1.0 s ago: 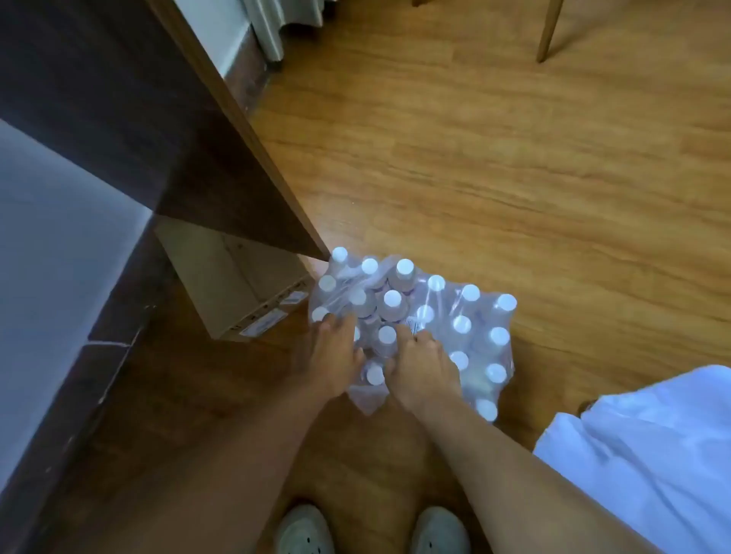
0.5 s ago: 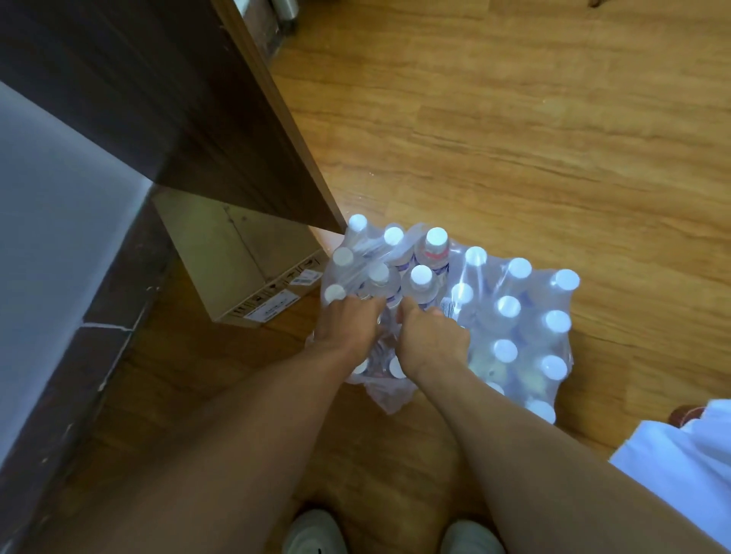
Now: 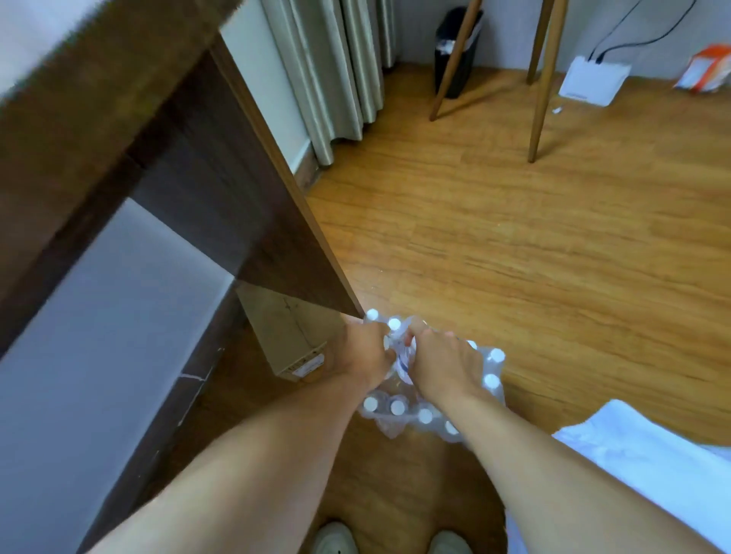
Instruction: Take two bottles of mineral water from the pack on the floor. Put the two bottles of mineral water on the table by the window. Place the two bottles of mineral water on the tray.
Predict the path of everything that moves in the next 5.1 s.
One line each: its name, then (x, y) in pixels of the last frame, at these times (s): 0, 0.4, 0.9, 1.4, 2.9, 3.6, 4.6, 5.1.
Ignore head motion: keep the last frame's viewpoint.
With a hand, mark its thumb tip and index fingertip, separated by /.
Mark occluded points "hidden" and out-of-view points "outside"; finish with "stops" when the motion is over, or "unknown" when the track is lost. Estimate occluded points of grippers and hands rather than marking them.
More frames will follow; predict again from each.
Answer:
clear water bottle with blue label: (389, 358) (371, 260) hidden hidden hidden hidden hidden hidden
clear water bottle with blue label: (410, 356) (484, 194) hidden hidden hidden hidden hidden hidden
left hand: (388, 344)/(387, 347) (388, 166)/(356, 173) unknown
right hand: (421, 349)/(407, 337) (523, 107)/(464, 91) unknown

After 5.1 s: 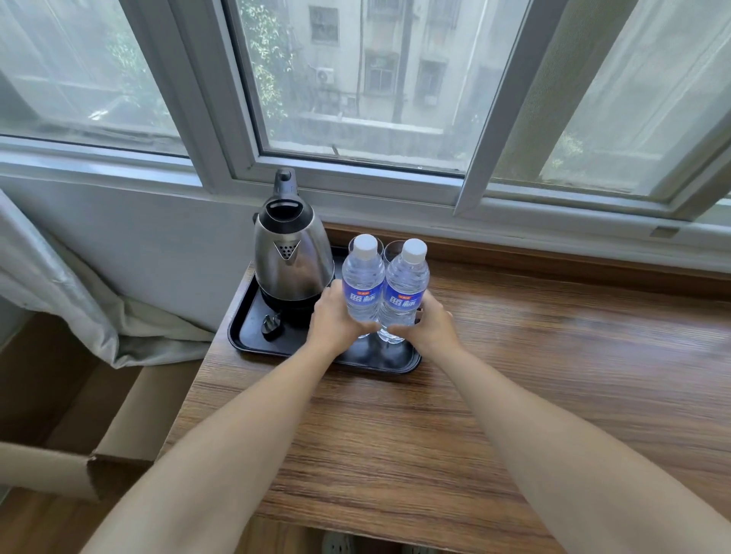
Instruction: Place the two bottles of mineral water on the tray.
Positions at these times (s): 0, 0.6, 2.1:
clear water bottle with blue label: (363, 287) (363, 289) (361, 312)
clear water bottle with blue label: (403, 294) (403, 293) (403, 318)
left hand: (386, 327)/(360, 291) (369, 336)/(361, 291) (361, 359)/(362, 322)
right hand: (385, 331)/(398, 300) (392, 338)/(398, 300) (393, 363)/(402, 330)

